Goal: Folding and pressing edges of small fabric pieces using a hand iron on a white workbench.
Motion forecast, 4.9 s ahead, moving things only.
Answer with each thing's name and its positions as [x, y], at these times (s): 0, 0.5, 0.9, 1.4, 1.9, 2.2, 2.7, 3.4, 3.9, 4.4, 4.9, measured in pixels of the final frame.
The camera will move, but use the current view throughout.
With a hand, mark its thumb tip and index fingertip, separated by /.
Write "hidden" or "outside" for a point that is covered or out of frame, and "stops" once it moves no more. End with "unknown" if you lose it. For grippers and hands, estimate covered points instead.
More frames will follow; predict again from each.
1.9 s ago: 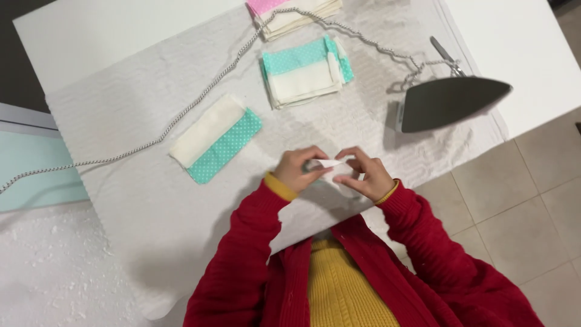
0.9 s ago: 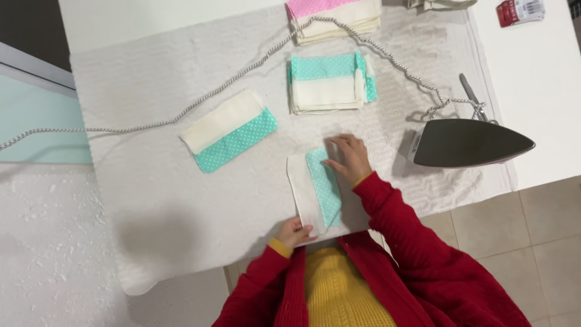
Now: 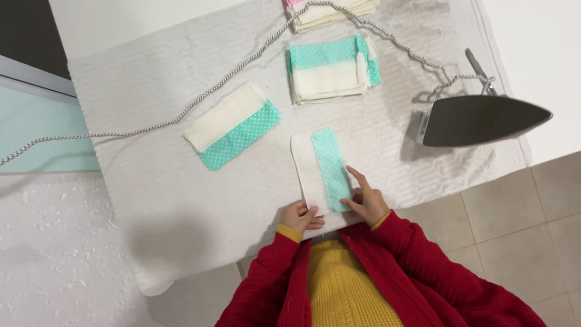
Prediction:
white and magenta corded iron: [481, 121] [481, 121] [452, 129] [347, 175] [323, 159] [334, 168] [344, 174] [390, 139] [398, 135] [401, 142] [396, 144]
left hand: [314, 206]/[315, 204] [282, 171]/[279, 164] [289, 154]/[281, 146] [281, 143]/[271, 125] [254, 162]/[246, 153] [281, 135]/[279, 124] [301, 145]/[291, 136] [298, 145]/[293, 133] [303, 140]/[296, 119] [388, 143]/[398, 125] [386, 148]/[393, 132]
right hand: [341, 203]/[351, 164] [475, 160]/[502, 144] [469, 145]/[476, 122] [346, 187]/[353, 168] [323, 164]/[333, 148] [335, 177]/[340, 161] [340, 192]/[356, 176] [404, 149]/[390, 118] [413, 136]/[402, 104] [403, 146]/[403, 112] [406, 149]/[400, 118]

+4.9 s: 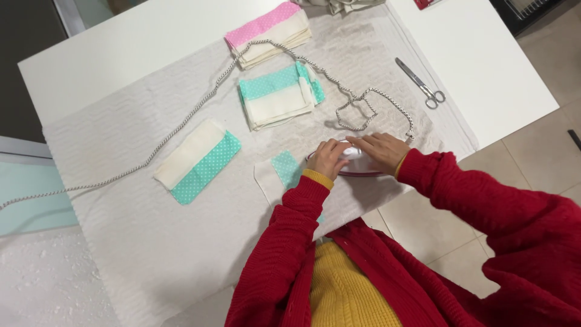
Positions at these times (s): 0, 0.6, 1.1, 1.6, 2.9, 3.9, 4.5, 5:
white and magenta corded iron: [357, 157] [354, 156] [354, 157] [356, 156] [358, 146] [358, 146] [358, 146] [370, 144]
left hand: [347, 162]/[348, 146] [344, 164]/[347, 145] [345, 165]/[347, 148] [347, 165]/[349, 148] [271, 114]/[270, 110] [259, 87]/[243, 90] [258, 84]/[234, 74] [298, 121]/[299, 109]
right hand: [366, 160]/[351, 133] [367, 159]/[346, 135] [368, 163]/[347, 135] [366, 157]/[350, 131] [354, 114]/[345, 100] [305, 61]/[323, 57] [308, 65]/[321, 62] [372, 147]/[367, 128]

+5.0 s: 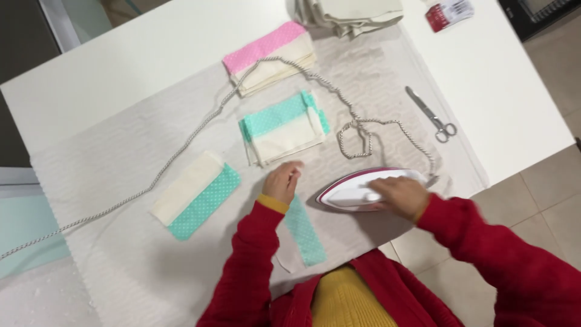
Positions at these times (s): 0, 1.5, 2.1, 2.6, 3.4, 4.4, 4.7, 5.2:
pale teal and cream fabric piece, reverse side up: [298, 233] [298, 233] [298, 233] [298, 233] [298, 233] [291, 234] [282, 239] [274, 239]
white and magenta corded iron: [372, 190] [420, 166] stops
stack of pink and cream fabric pieces: [271, 58] [271, 58] [271, 58] [271, 58] [254, 49] [173, 302] stops
bright teal polka-dot and cream fabric piece: [195, 195] [195, 195] [213, 187] [224, 185] [198, 197] stops
left hand: [297, 173]/[297, 160] [264, 210]/[250, 198] [188, 201]/[163, 189] [190, 159]/[178, 155] [236, 48]/[218, 37] [136, 307]/[117, 304] [251, 256]/[236, 237] [252, 217]/[246, 213]
right hand: [374, 204]/[368, 183] [430, 217]/[425, 227] [221, 168]/[223, 148] [238, 172]/[248, 155] [311, 209]/[312, 201] [287, 197]/[288, 187] [279, 197]/[279, 190] [280, 314]/[256, 286]

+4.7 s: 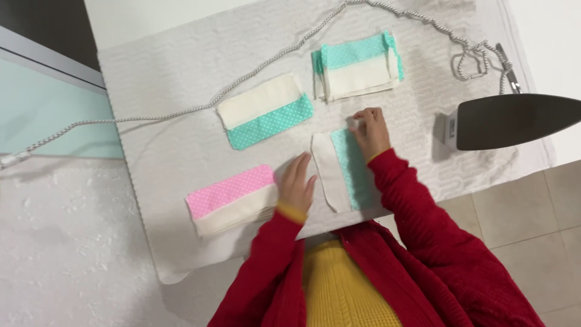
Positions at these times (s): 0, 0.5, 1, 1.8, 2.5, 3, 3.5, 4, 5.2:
pale teal and cream fabric piece, reverse side up: [343, 171] [334, 168] [336, 166] [341, 171] [340, 161] [358, 167] stops
white and magenta corded iron: [513, 122] [513, 122] [513, 122] [513, 122] [513, 122] [513, 122] [513, 122] [488, 129] [463, 129]
left hand: [315, 178]/[307, 155] [316, 144]/[311, 138] [316, 146]/[312, 142] [306, 147]/[308, 145] [321, 155]/[328, 144] [323, 164]/[323, 141] [361, 195]/[364, 168] [329, 206]/[317, 189] [412, 175]/[398, 146]
right hand: [352, 129]/[355, 121] [329, 237]/[310, 208] [334, 203]/[319, 178] [346, 137]/[344, 133] [337, 180]/[330, 171] [349, 240]/[332, 234] [490, 189]/[487, 182] [517, 130]/[518, 114] [476, 105]/[467, 95]

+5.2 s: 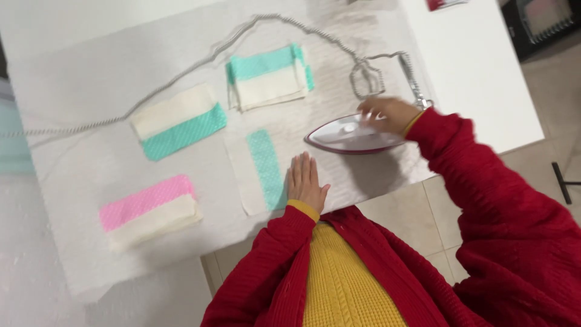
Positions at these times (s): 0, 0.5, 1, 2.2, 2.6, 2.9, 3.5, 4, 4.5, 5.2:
pale teal and cream fabric piece, reverse side up: [257, 173] [257, 173] [257, 173] [249, 188] [250, 185] [258, 187] [267, 186] [274, 186] stops
white and magenta corded iron: [361, 134] [388, 117] [386, 117] [400, 127] [400, 127] [400, 127] [400, 127] [400, 127] [400, 127] [397, 131]
left hand: [329, 183]/[311, 156] [351, 132]/[335, 107] [350, 130]/[335, 104] [254, 238]/[254, 224] [253, 227]/[256, 220] [256, 231]/[266, 224] [247, 164]/[241, 160] [278, 101]/[256, 74] [275, 99]/[256, 78] [241, 177]/[227, 160]
right hand: [365, 113]/[361, 104] [392, 111]/[399, 103] [391, 111]/[402, 106] [285, 221]/[275, 214] [293, 214]/[286, 209] [298, 217]/[291, 212] [273, 152]/[275, 144] [288, 85]/[301, 56] [285, 92]/[297, 65] [391, 119]/[393, 102]

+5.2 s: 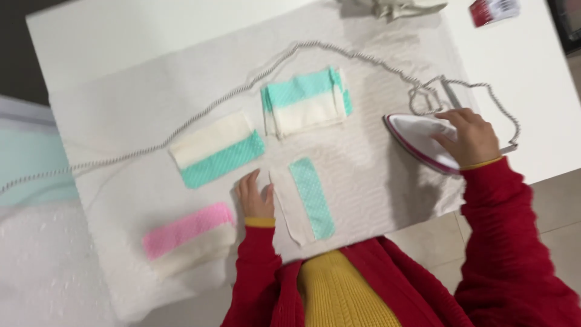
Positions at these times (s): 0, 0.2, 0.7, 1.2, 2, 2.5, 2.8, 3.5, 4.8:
white and magenta corded iron: [436, 144] [443, 147] [396, 149] [406, 146] [406, 146] [406, 146] [406, 146] [406, 146] [356, 157]
left hand: [272, 187]/[258, 170] [285, 183]/[270, 166] [284, 181]/[274, 174] [277, 180]/[274, 172] [292, 174]/[292, 171] [290, 178]/[292, 166] [292, 186]/[295, 172] [299, 186]/[295, 171] [300, 188]/[295, 174]
right hand: [434, 135]/[438, 117] [439, 144]/[442, 124] [364, 151]/[359, 138] [299, 175]/[295, 165] [313, 167]/[309, 164] [315, 168]/[310, 163] [316, 168]/[309, 164] [316, 169]/[309, 164] [349, 166]/[358, 146]

